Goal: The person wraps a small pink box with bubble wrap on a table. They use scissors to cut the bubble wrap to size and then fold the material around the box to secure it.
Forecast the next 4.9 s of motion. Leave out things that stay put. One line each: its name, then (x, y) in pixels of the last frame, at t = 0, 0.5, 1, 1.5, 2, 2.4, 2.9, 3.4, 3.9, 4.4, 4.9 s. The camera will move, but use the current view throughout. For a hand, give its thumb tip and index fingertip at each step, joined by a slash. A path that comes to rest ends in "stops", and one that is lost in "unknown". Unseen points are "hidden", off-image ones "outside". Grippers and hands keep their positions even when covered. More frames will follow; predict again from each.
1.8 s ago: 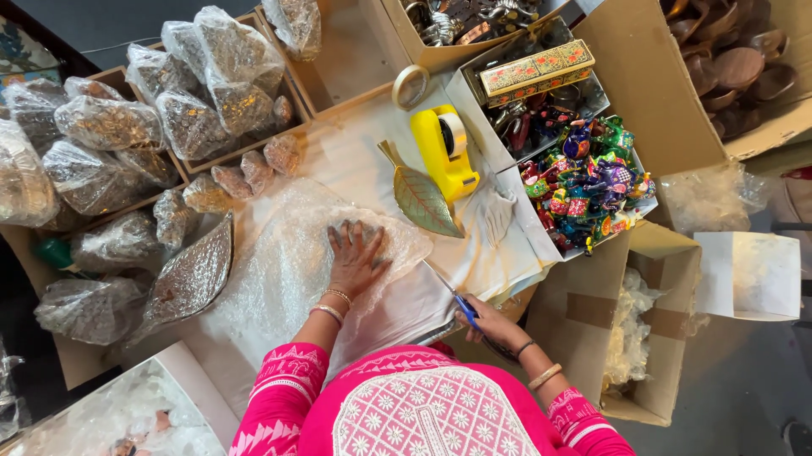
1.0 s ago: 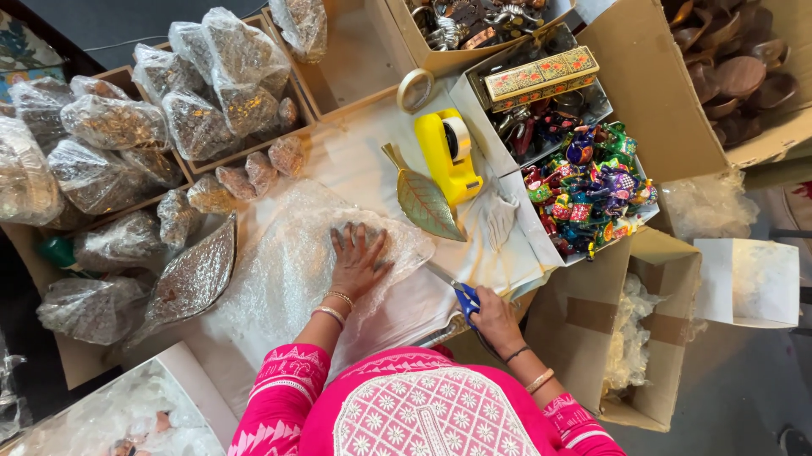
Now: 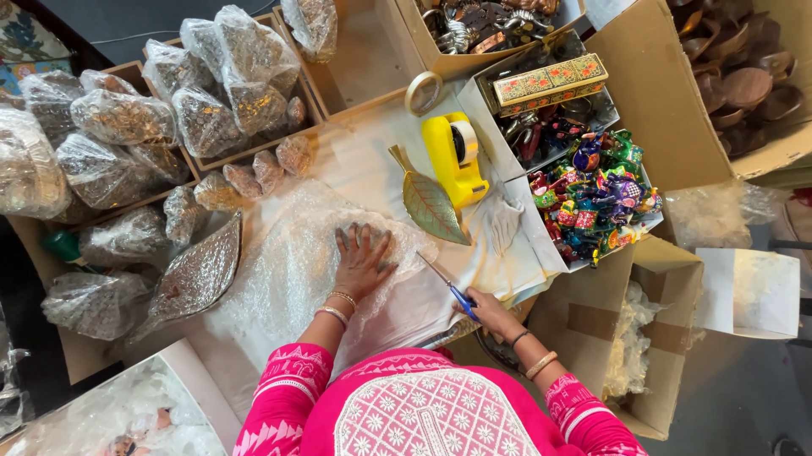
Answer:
right hand: (454, 305)/(464, 307) (450, 304)/(467, 302) (458, 311)/(465, 317) (454, 303)/(463, 309) (462, 315)/(464, 318) (466, 314)/(473, 318) (467, 314)/(480, 318) (466, 314)/(473, 319) (457, 302)/(477, 301) (452, 298)/(473, 292) (451, 298)/(472, 291)

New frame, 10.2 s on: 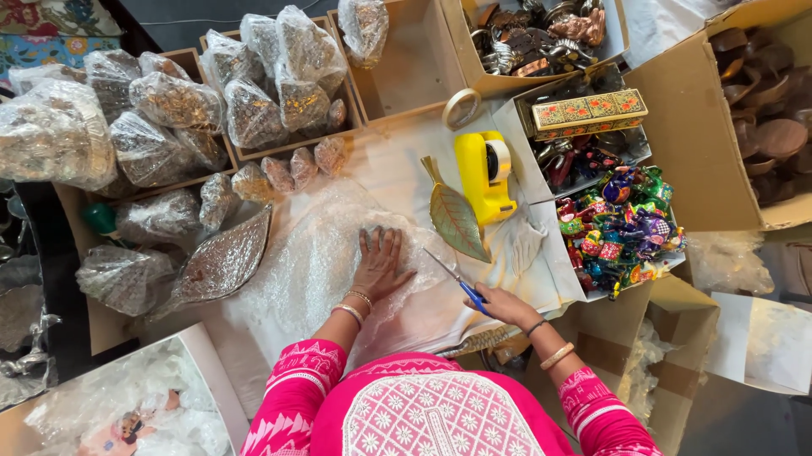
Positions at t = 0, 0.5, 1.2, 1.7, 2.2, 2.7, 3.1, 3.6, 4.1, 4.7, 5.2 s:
blue-handled scissors: (462, 284) (456, 278) (458, 281) (460, 284) (456, 282) (453, 277) (456, 277) (456, 279) (451, 275) (449, 269) (449, 268)
left hand: (415, 272)/(396, 230) (414, 272)/(395, 230) (413, 272)/(397, 235) (406, 266)/(403, 247) (401, 266)/(402, 257) stops
right hand: (465, 302)/(482, 301) (460, 297)/(479, 297) (461, 300)/(479, 299) (465, 302)/(478, 302) (463, 298)/(471, 302) (463, 295)/(467, 297) (460, 295)/(475, 296) (461, 298)/(473, 302) (457, 293)/(464, 297) (451, 290)/(470, 290) (453, 288)/(470, 286)

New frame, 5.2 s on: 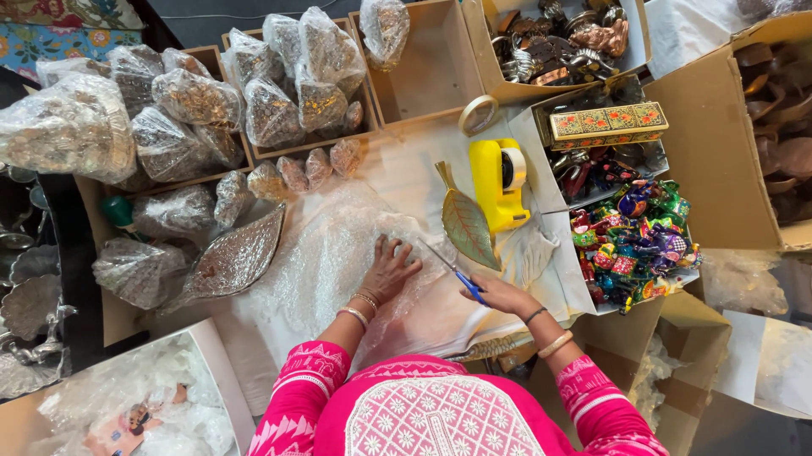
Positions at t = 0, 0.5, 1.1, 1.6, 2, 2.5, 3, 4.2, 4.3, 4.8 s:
blue-handled scissors: (458, 274) (455, 275) (453, 270) (452, 267) (447, 265) (456, 269) (449, 265) (439, 261) (438, 263) (447, 268)
right hand: (462, 294)/(479, 293) (461, 292)/(468, 298) (459, 285)/(469, 294) (462, 284)/(468, 287) (452, 282)/(464, 285) (461, 290)/(472, 287) (453, 284)/(467, 286) (445, 287)/(459, 281) (442, 286)/(457, 282) (446, 287)/(453, 283)

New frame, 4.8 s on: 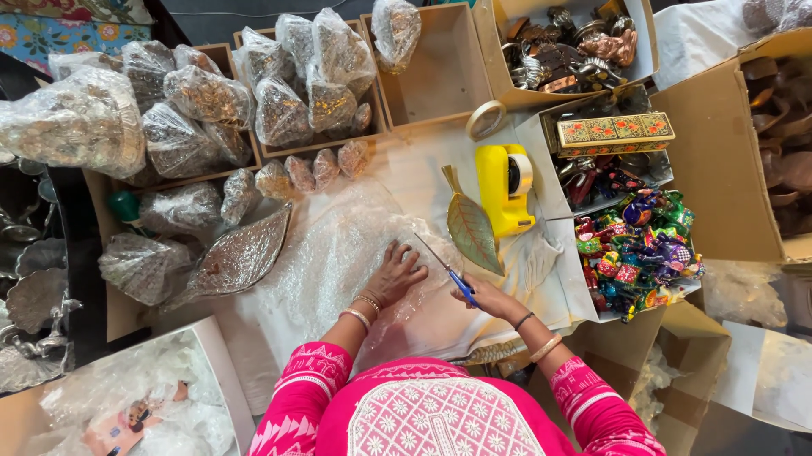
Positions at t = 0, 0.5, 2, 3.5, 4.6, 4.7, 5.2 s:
blue-handled scissors: (452, 274) (452, 276) (450, 269) (438, 258) stops
left hand: (416, 274)/(421, 270) (416, 273)/(422, 269) (416, 277)/(423, 273) (414, 268)/(413, 259) (387, 219)/(387, 214) stops
right hand: (451, 292)/(457, 289) (455, 295)/(464, 298) (453, 285)/(464, 290) (441, 279)/(457, 276) (438, 278)/(456, 265) (438, 276)/(455, 266) (441, 276)/(459, 271)

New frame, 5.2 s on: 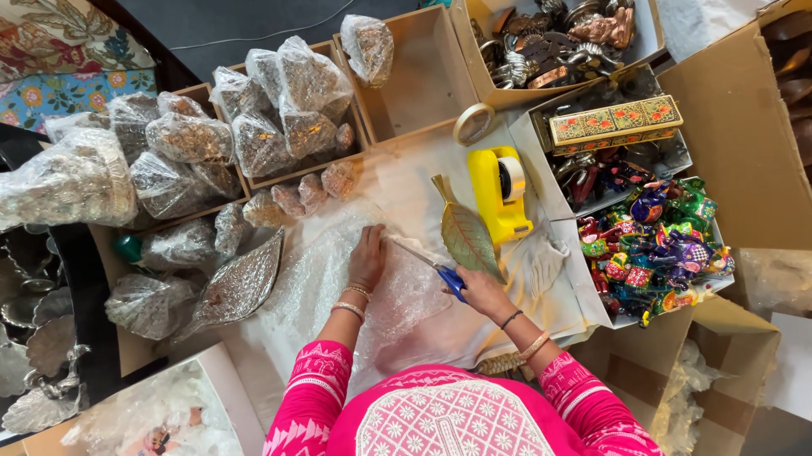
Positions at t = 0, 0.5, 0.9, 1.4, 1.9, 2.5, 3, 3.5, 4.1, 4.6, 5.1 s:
blue-handled scissors: (436, 267) (432, 265) (435, 267) (436, 270) (444, 277) (448, 278) (446, 273) (440, 274) (442, 270) (434, 263) (427, 254)
right hand: (442, 289)/(462, 283) (437, 288)/(457, 275) (441, 289)/(459, 276) (442, 295)/(461, 284) (451, 301)/(466, 291) (454, 301)/(472, 296) (453, 295)/(472, 291) (446, 298)/(462, 283) (449, 291)/(465, 277) (442, 285)/(460, 271) (435, 275)/(451, 255)

